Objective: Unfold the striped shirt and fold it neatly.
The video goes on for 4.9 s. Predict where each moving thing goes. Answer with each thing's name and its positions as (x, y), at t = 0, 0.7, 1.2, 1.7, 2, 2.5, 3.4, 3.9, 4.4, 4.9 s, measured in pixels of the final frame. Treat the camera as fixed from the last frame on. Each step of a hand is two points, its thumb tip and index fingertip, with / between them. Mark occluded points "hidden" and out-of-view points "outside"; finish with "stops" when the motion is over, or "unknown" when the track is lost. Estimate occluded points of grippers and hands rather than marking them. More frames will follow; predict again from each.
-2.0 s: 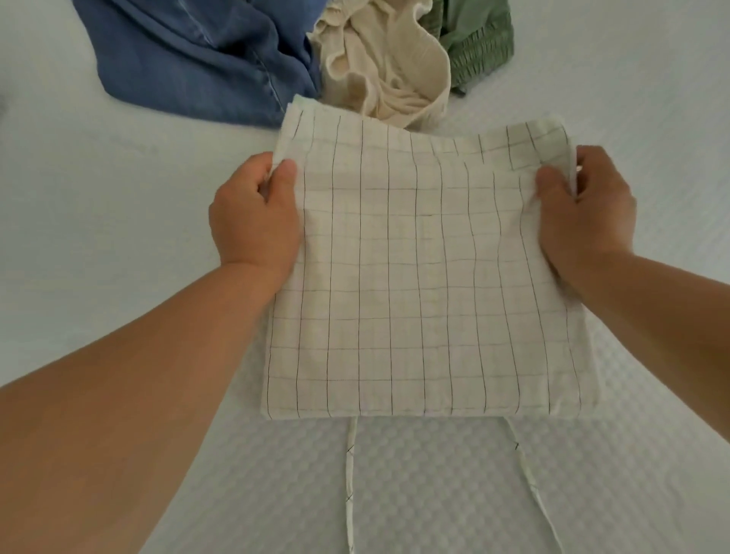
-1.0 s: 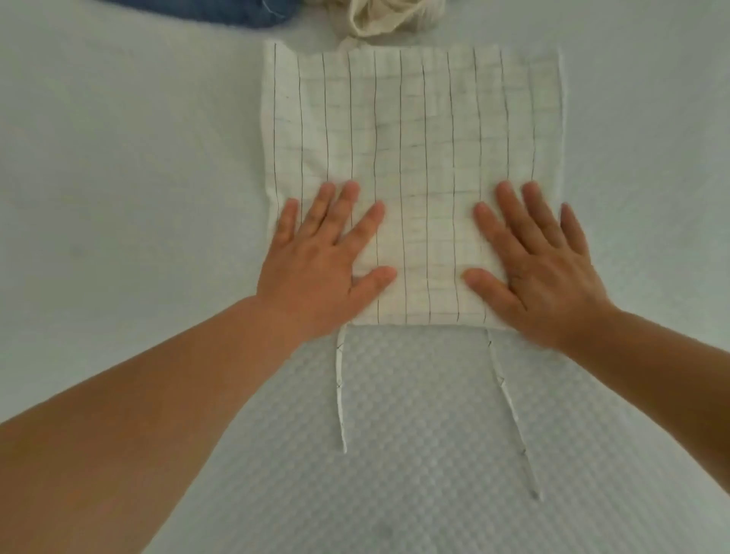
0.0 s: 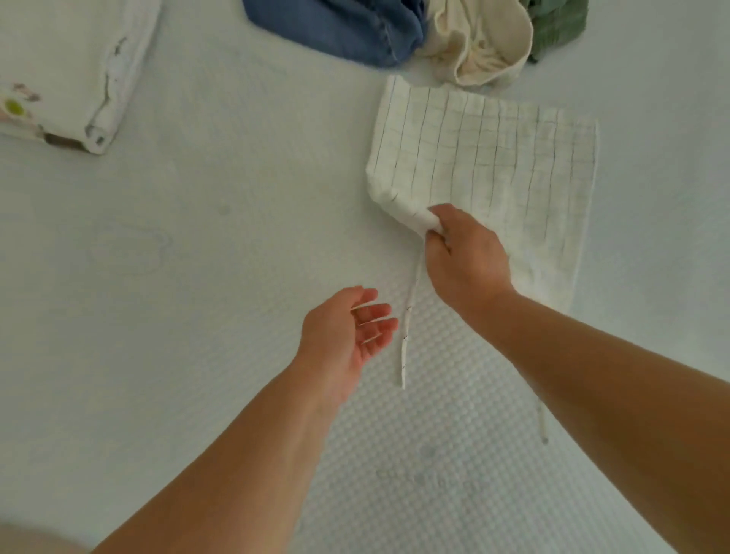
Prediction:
white striped shirt: (485, 188) (514, 244) (684, 132) (546, 336) (542, 353) (552, 354) (552, 361) (534, 357) (539, 344) (553, 353)
left hand: (366, 290)/(382, 297) (389, 317)/(392, 307) (589, 21)/outside (455, 378)/(454, 359) (444, 352)/(428, 342) (462, 281)/(462, 292) (513, 313)/(497, 260) (507, 298)/(491, 230) (456, 369)/(451, 308) (511, 372)/(506, 342)
right hand: (435, 223)/(418, 209) (623, 277)/(619, 239) outside (609, 455)/(614, 443) (652, 415)/(676, 418) (676, 353)/(669, 370) (565, 251)/(582, 233) (498, 192)/(511, 171) (557, 386)/(549, 392) (611, 349)/(602, 347)

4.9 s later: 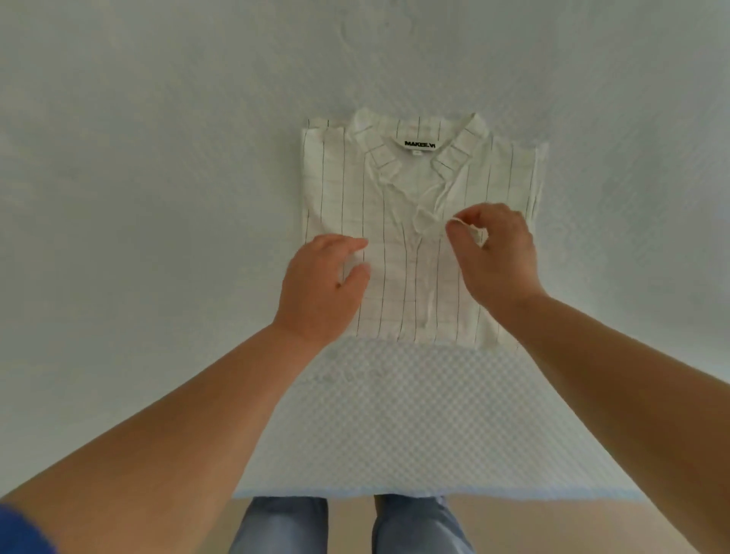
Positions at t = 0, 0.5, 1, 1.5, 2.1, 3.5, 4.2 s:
white striped shirt: (415, 238) (417, 240) (417, 238) (333, 268) outside outside outside
left hand: (365, 261)/(366, 236) (380, 220)/(370, 207) (337, 221)/(328, 229) (137, 192)/(162, 223) outside outside outside
right hand: (452, 218)/(446, 218) (438, 225)/(448, 205) (493, 233)/(503, 236) (486, 197)/(486, 227) outside outside outside

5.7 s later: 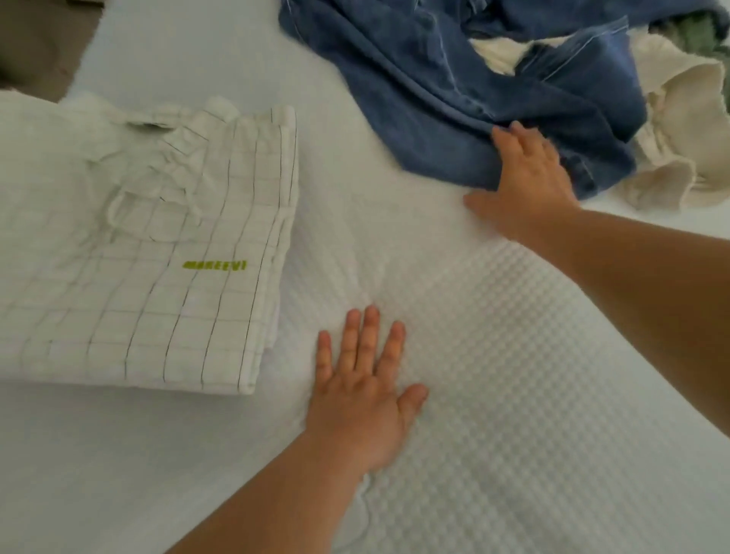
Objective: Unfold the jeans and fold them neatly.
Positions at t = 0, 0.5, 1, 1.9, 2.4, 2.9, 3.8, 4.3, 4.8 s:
blue jeans: (479, 86) (464, 114) (502, 305) outside outside outside outside outside outside
left hand: (421, 382)/(393, 318) (420, 372)/(395, 309) outside unknown
right hand: (468, 194)/(497, 126) (492, 253)/(480, 261) unknown

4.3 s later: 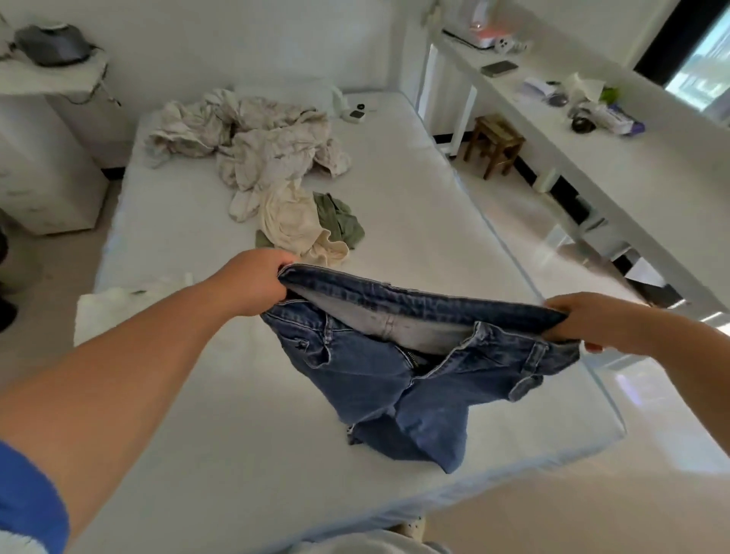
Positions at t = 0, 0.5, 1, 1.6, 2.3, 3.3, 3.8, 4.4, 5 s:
blue jeans: (405, 371) (434, 347) (592, 260) (438, 282) (302, 397) (296, 377) (306, 376) (307, 374) (327, 366)
left hand: (284, 288)/(296, 285) (304, 288)/(320, 290) (535, 249)/(561, 252) (351, 308)/(369, 299) (129, 503)/(131, 508) (301, 418)/(304, 406) (391, 405)/(388, 392) (379, 373)/(378, 374) (403, 362)/(400, 367)
right hand: (545, 338)/(546, 337) (599, 251)/(593, 257) outside (411, 143)/(409, 141) (188, 343)/(185, 341) (391, 398)/(390, 383) (411, 396)/(409, 393) (418, 378)/(417, 375) (478, 354)/(476, 349)

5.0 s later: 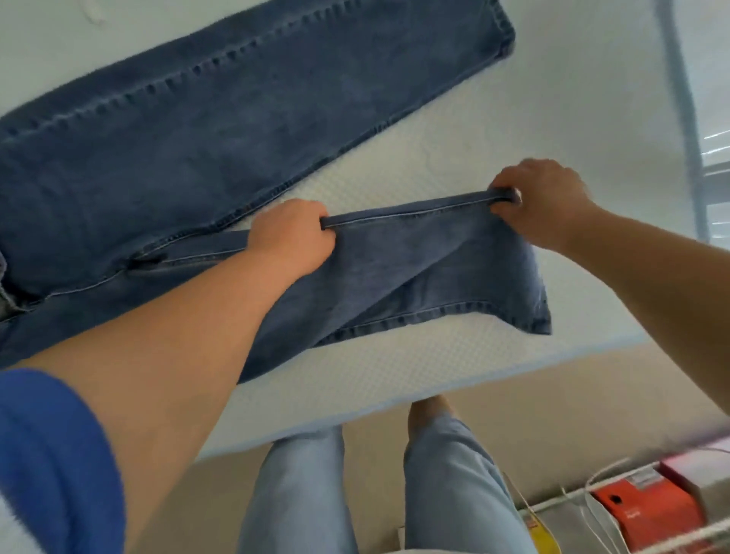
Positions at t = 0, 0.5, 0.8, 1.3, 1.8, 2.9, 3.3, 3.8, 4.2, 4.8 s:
blue jeans: (205, 211) (250, 173) (284, 158) (242, 231) (242, 231) (189, 253) (161, 258) (166, 221) (149, 212) (140, 235)
left hand: (325, 225)/(320, 233) (473, 216)/(453, 207) (524, 236)/(517, 234) (486, 204)/(482, 188) (142, 394)/(145, 385) outside/(25, 363) outside outside outside outside
right hand: (491, 204)/(490, 191) (519, 271)/(529, 269) (572, 306)/(573, 277) (575, 263)/(595, 226) (314, 364)/(305, 338) (196, 413)/(207, 402) (146, 400)/(148, 406) (24, 335)/(23, 324) outside outside

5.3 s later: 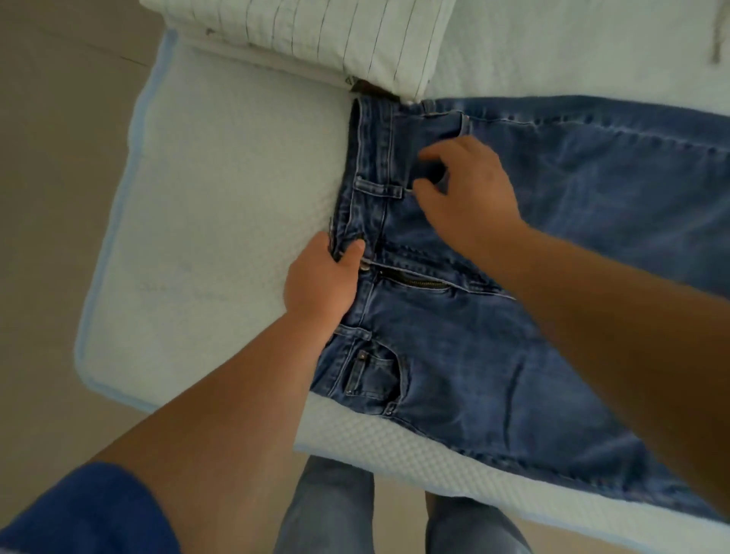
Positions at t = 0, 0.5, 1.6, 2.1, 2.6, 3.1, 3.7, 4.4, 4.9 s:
blue jeans: (547, 314) (561, 296) (513, 329) (503, 334) (518, 320) (522, 296) (525, 316) (531, 303) (511, 323)
left hand: (358, 234)/(339, 239) (344, 360)/(329, 351) (351, 393)/(329, 384) (358, 399)/(377, 408) (366, 333)/(349, 347) (346, 302)/(329, 329) (370, 184)/(402, 199) (361, 208)/(351, 211) (353, 157)/(352, 158)
right hand: (418, 175)/(420, 149) (468, 443)/(466, 384) (363, 446)/(386, 419) (389, 447)/(388, 452) (371, 409)/(363, 398) (384, 286)/(398, 240) (396, 285)/(396, 278) (391, 270)/(390, 242) (395, 213)/(398, 216)

